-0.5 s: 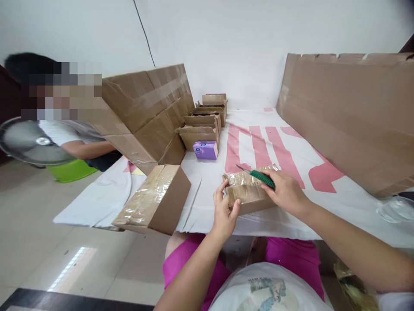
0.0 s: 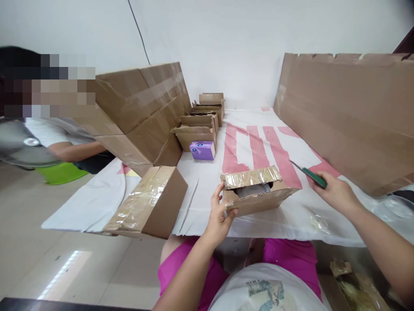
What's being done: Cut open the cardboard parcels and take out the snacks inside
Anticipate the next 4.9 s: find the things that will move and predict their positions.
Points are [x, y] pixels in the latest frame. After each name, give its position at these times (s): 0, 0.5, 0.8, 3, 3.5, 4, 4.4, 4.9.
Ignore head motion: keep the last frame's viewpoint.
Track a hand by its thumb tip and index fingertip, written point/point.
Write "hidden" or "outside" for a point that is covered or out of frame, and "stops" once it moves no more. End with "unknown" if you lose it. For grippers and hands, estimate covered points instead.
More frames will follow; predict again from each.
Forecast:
green utility knife: [312, 176] [313, 218] [320, 213] [325, 211] stops
small taped cardboard box: [255, 191] [256, 191] [256, 190] [257, 195] [258, 194] [217, 171] [218, 164] [219, 167]
pink and blue wipes pack: [251, 190] [251, 190] [251, 190] hidden [245, 189] [258, 188] [265, 188] [270, 190]
left hand: [236, 208]/[238, 202] [235, 208]/[238, 204] [235, 208]/[238, 204] [243, 222]/[216, 189] [244, 225]/[222, 187] [201, 192]/[200, 182] [205, 185]/[200, 175] [229, 201]/[224, 195]
right hand: [312, 182]/[313, 177] [315, 225]/[311, 221] [318, 223]/[314, 216] unknown

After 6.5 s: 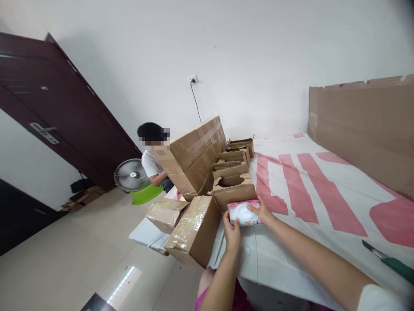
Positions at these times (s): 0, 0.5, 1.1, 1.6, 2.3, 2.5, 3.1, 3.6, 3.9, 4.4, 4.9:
small taped cardboard box: [234, 188] [232, 185] [232, 180] [232, 173] [232, 164] stops
pink and blue wipes pack: [245, 213] [241, 213] [243, 204] [238, 193] [233, 182] [233, 178] stops
long taped cardboard box: [194, 231] [194, 231] [194, 231] [194, 231] [194, 231] [194, 231] [194, 231] [200, 226] [262, 230] [278, 230] [274, 231]
taped cardboard box: [166, 214] [166, 214] [166, 214] [166, 214] [166, 214] [166, 214] [166, 214] [166, 214] [166, 214] [174, 219] [201, 234]
left hand: [238, 218]/[230, 210] [231, 219]/[229, 212] [244, 215]/[238, 195] unknown
right hand: [249, 205]/[254, 193] [251, 213]/[251, 198] [252, 210]/[253, 198] [252, 213]/[251, 206] [254, 214]/[251, 212] [254, 214]/[251, 213] [250, 232]/[245, 218] [264, 267]/[256, 239] [280, 241]/[292, 214] [301, 247]/[305, 229] [296, 244]/[301, 233]

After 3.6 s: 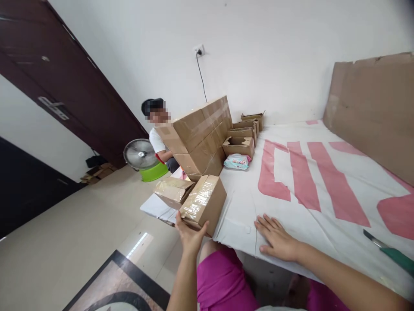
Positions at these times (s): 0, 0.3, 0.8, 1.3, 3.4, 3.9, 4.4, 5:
green utility knife: [393, 254] [393, 254] [393, 254] [393, 254] hidden [384, 256] stops
long taped cardboard box: [203, 204] [262, 212] [277, 213] [274, 214] [286, 212] stops
taped cardboard box: [173, 192] [173, 192] [178, 196] [203, 211] [204, 200] stops
left hand: [206, 220]/[176, 210] [247, 241]/[224, 203] [181, 202]/[174, 196] [188, 232]/[189, 221] [262, 219]/[255, 202] [260, 219]/[260, 211] [261, 221]/[260, 215] [261, 219]/[259, 210]
right hand: [260, 243]/[255, 219] [279, 222]/[294, 199] [299, 230]/[305, 214] [294, 226]/[301, 217] unknown

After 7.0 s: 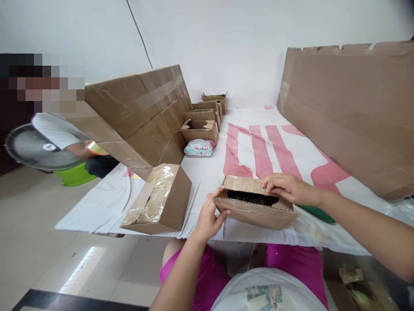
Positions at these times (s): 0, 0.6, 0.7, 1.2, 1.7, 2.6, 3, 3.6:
left hand: [228, 210]/[225, 191] [229, 210]/[227, 191] [229, 209]/[226, 190] [229, 195]/[230, 200] [230, 196]/[229, 201] [229, 197]/[227, 206] [228, 197]/[227, 207] [229, 197]/[230, 198]
right hand: [269, 190]/[268, 196] [279, 193]/[279, 195] [284, 191]/[287, 193] [325, 178]/[333, 178] [282, 207]/[275, 209] [255, 199]/[257, 201] [259, 179]/[259, 182] [318, 233]/[315, 235]

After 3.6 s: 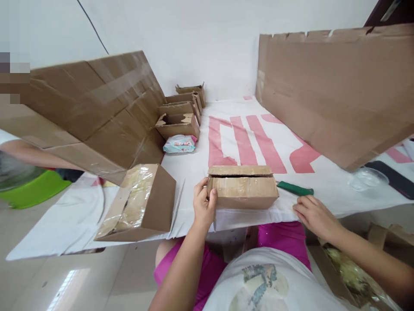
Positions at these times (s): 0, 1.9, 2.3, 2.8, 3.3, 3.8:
left hand: [214, 189]/[216, 190] [211, 190]/[210, 180] stops

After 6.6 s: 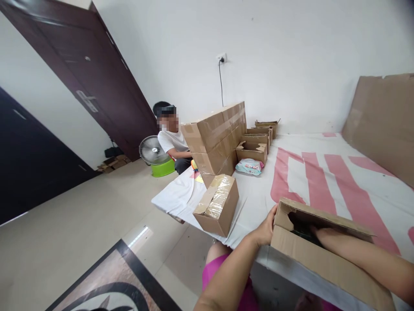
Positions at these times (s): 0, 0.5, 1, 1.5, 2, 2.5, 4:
long taped cardboard box: [320, 251] [290, 204] [273, 177] stops
green toothpaste tube: hidden [315, 208] [344, 230] [325, 152] [305, 166] [287, 211] [249, 191]
right hand: [312, 225]/[313, 232] [338, 218]/[326, 199] [361, 248]/[352, 231] [339, 161]/[330, 149] [322, 170]/[320, 158] [293, 215]/[297, 203] [256, 195]/[253, 187]

